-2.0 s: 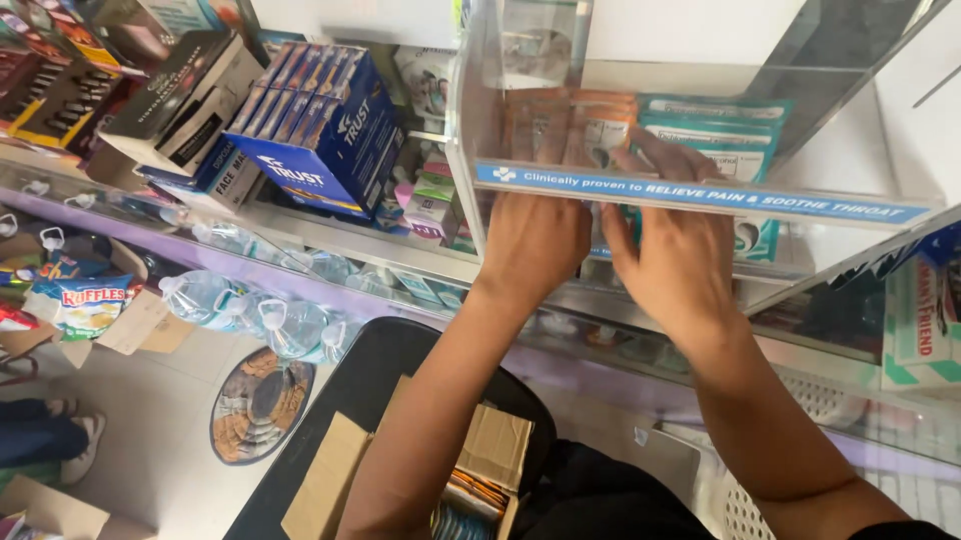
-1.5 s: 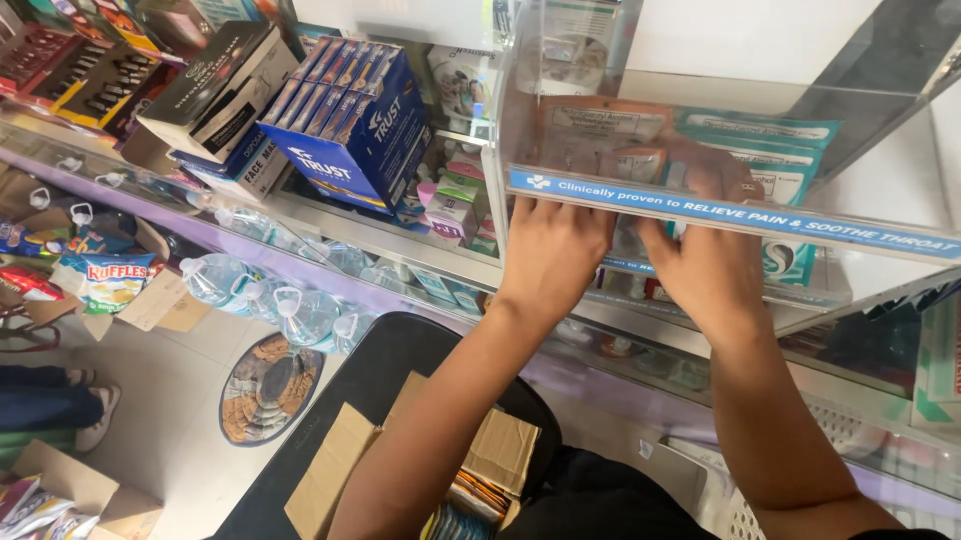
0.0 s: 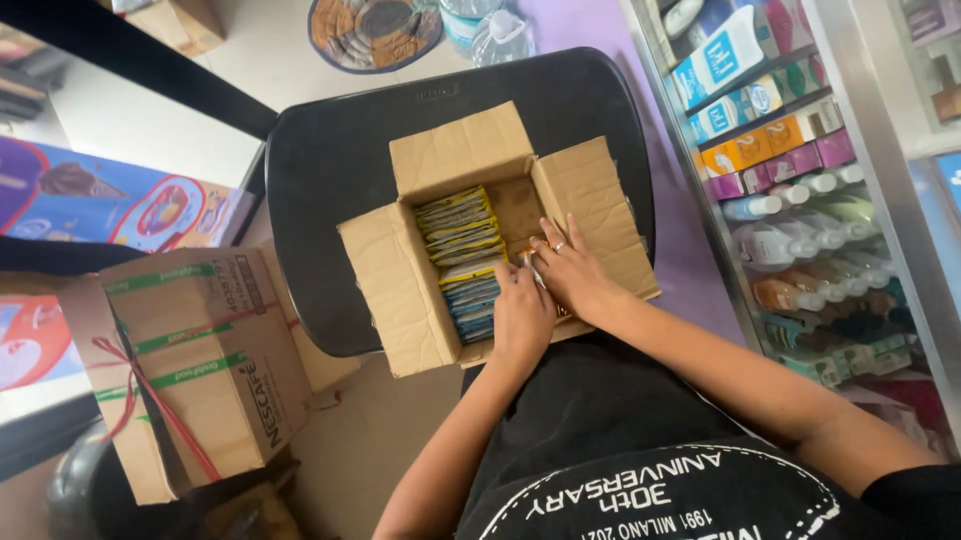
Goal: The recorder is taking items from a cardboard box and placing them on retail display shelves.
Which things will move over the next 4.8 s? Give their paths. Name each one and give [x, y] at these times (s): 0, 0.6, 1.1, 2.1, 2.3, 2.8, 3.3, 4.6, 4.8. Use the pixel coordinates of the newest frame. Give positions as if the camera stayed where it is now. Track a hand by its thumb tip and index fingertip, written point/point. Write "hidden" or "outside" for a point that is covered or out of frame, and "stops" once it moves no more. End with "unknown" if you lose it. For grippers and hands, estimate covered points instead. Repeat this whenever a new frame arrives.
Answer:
orange lozenge packets: outside outside outside outside outside outside outside [762, 289] [588, 275]
left hand: [538, 283]/[530, 279] [543, 291]/[538, 297] [550, 287]/[538, 279] outside outside outside outside [679, 321]/[750, 275] [572, 311]/[573, 260]
right hand: [545, 275]/[533, 252] [505, 246]/[509, 241] [515, 257]/[517, 256] outside outside outside outside [766, 303]/[748, 262] [608, 268]/[586, 253]

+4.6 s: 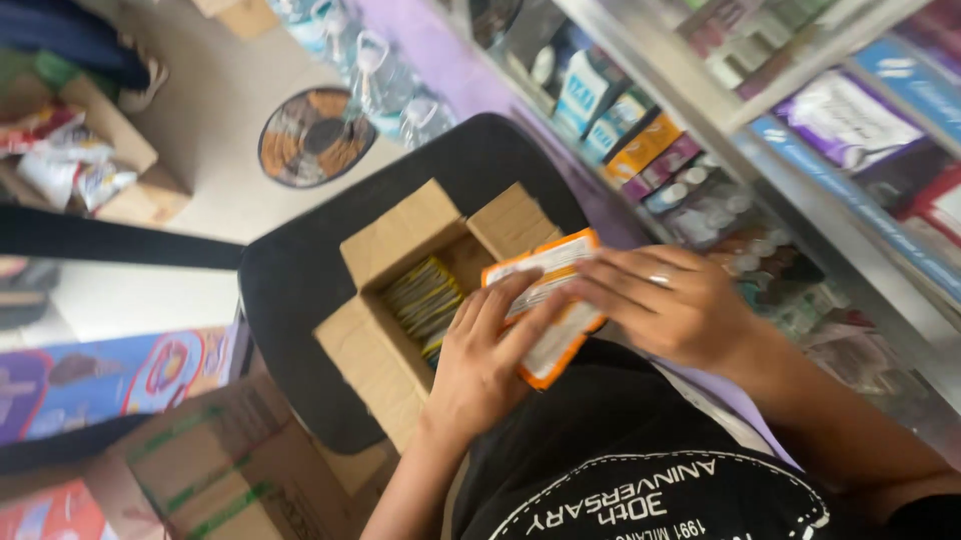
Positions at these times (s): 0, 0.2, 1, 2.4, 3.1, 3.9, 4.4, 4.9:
orange lozenge packets: [545, 305] [491, 327] [484, 336] [500, 342] [486, 294] [475, 300] [488, 293] hidden
left hand: [552, 343]/[566, 290] [503, 361]/[484, 317] [492, 327]/[467, 318] [485, 314]/[454, 311] [497, 335]/[473, 304] [522, 344]/[516, 318] [506, 344]/[507, 326] [516, 348]/[517, 310]
right hand: [616, 303]/[582, 277] [518, 313]/[495, 306] [488, 330]/[457, 310] [505, 340]/[506, 333] [490, 294]/[465, 238] [487, 298]/[464, 269] [497, 306]/[500, 297] [524, 336]/[517, 289]

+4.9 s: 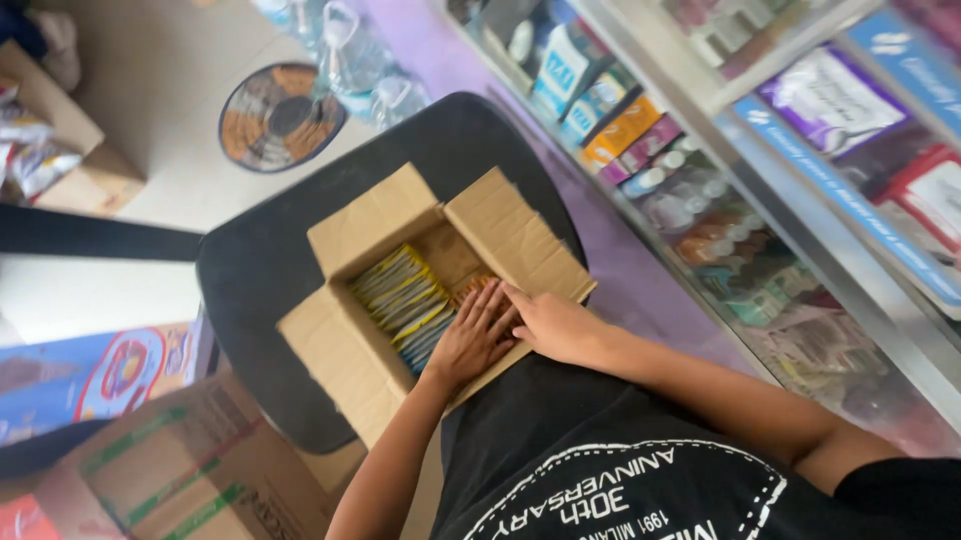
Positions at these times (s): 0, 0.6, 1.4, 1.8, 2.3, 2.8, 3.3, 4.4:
teal lozenge packets: hidden outside outside outside outside outside outside [684, 265]
left hand: [513, 340]/[513, 300] [655, 334]/[666, 311] outside outside outside outside outside [619, 295]/[630, 247]
right hand: [521, 329]/[514, 279] outside outside outside outside outside outside [699, 271]/[700, 225]

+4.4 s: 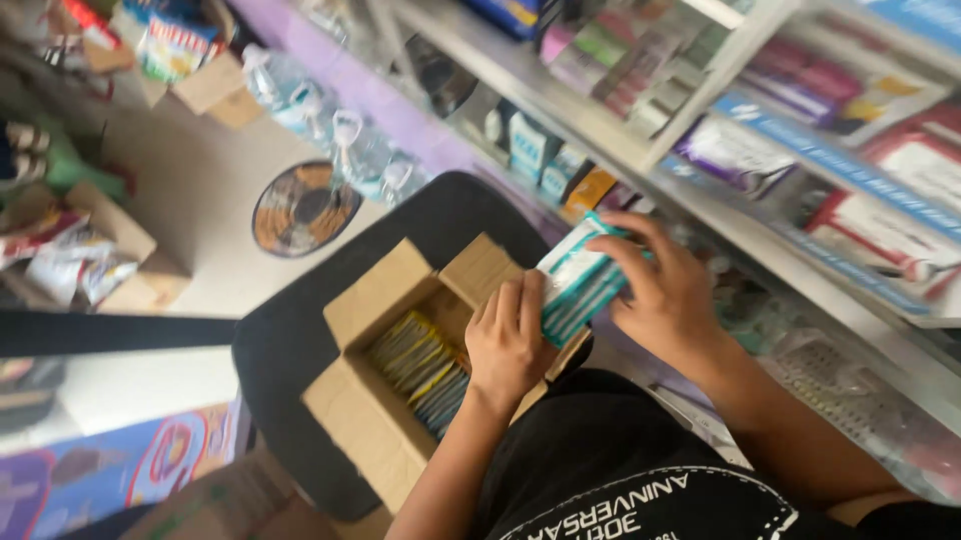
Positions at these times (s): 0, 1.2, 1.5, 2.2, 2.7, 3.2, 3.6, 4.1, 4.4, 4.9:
teal lozenge packets: [580, 279] [398, 292] [380, 303] [409, 310] [416, 301] [419, 295] [422, 287] [424, 286] [446, 292] [439, 269]
left hand: [549, 316]/[542, 271] [440, 332]/[411, 318] [423, 345]/[420, 338] [401, 326]/[409, 320] [422, 288]/[408, 310] [419, 282]/[427, 280] [411, 288]/[432, 283] [416, 285]/[435, 280] [435, 265]/[457, 265] [438, 258]/[429, 275]
right hand: [612, 285]/[596, 245] [410, 309]/[400, 262] [396, 322]/[381, 278] [420, 318]/[436, 292] [414, 320]/[423, 300] [432, 319]/[421, 285] [431, 304]/[426, 279] [437, 325]/[426, 282] [448, 330]/[440, 284] [578, 262]/[594, 204]

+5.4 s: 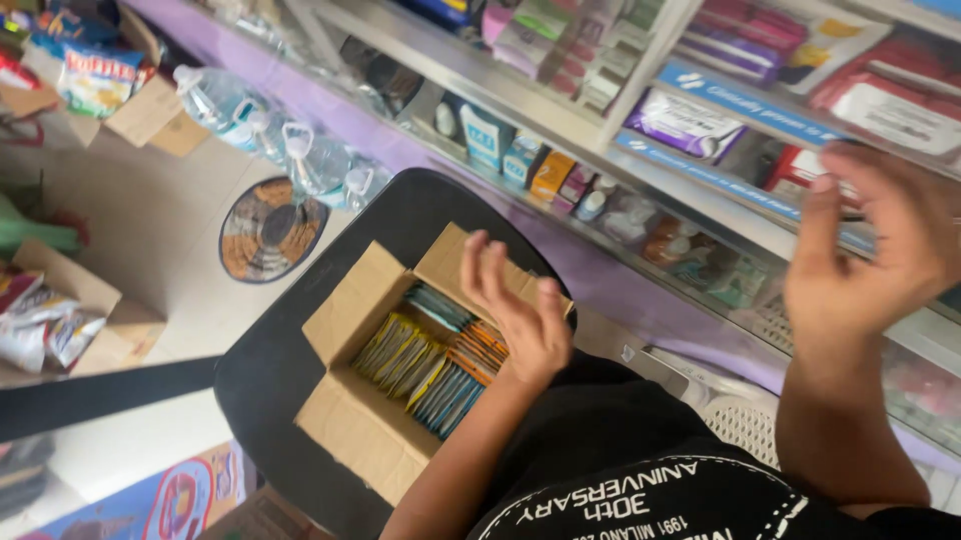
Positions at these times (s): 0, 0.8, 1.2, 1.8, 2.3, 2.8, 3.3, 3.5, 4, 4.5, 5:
red and white lozenge packet: [803, 177] [803, 177] [803, 177] [861, 193] [837, 203] [508, 281] [434, 325] [435, 303] [431, 311] [443, 306] [443, 306]
left hand: [529, 274]/[479, 244] [749, 252]/[759, 226] [830, 210]/[851, 134] [860, 185]/[872, 96] [784, 224]/[817, 207] [502, 337]/[504, 326] [454, 371]/[430, 360] [453, 364]/[422, 346] [453, 340]/[443, 333] [639, 266]/[639, 250] [870, 140]/[870, 49]
right hand: [840, 188]/[839, 163] [864, 204]/[893, 155] [861, 218]/[937, 171] [821, 249]/[951, 180] [830, 254]/[909, 191] [571, 289]/[589, 224] [428, 339]/[439, 318] [436, 324]/[445, 306] [428, 331]/[422, 291] [733, 192]/[738, 189] [870, 132]/[949, 84]

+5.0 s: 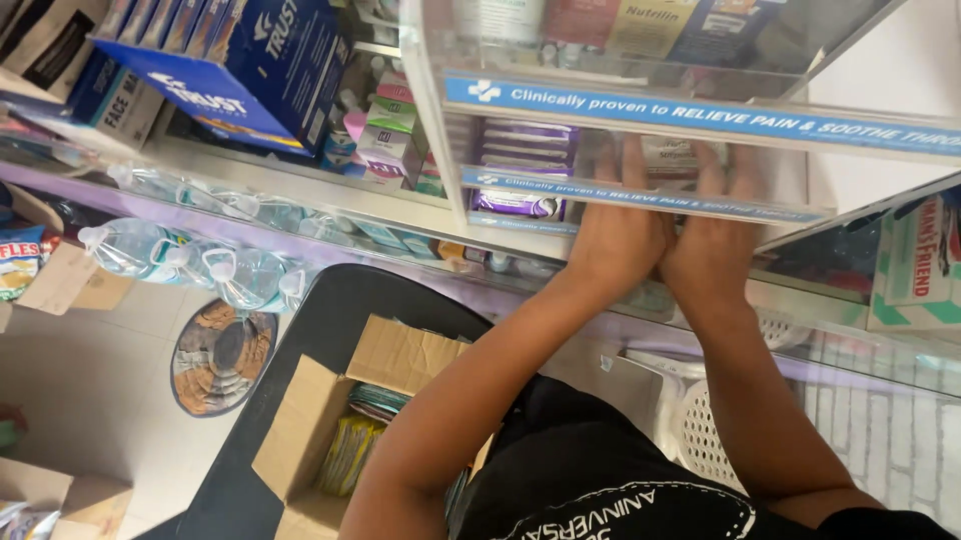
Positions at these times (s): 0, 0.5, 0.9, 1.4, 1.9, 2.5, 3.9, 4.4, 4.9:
red and white lozenge packet stack: [679, 159] [690, 175] [685, 209] [464, 367] [387, 400] [391, 405] [349, 417] [355, 403] [346, 403]
left hand: [662, 200]/[629, 128] [670, 204]/[665, 170] [640, 281]/[653, 251] [452, 451]/[444, 439] [381, 437]/[361, 438] [378, 392]/[369, 413] [345, 431]/[364, 412] [355, 402]/[378, 389] [363, 414]/[358, 409]
right hand: [658, 194]/[698, 149] [663, 202]/[711, 163] [677, 264]/[709, 252] [477, 369]/[477, 370] [388, 419]/[380, 381] [387, 422]/[375, 378] [350, 441]/[352, 420] [365, 422]/[360, 417] [363, 415]/[370, 410]

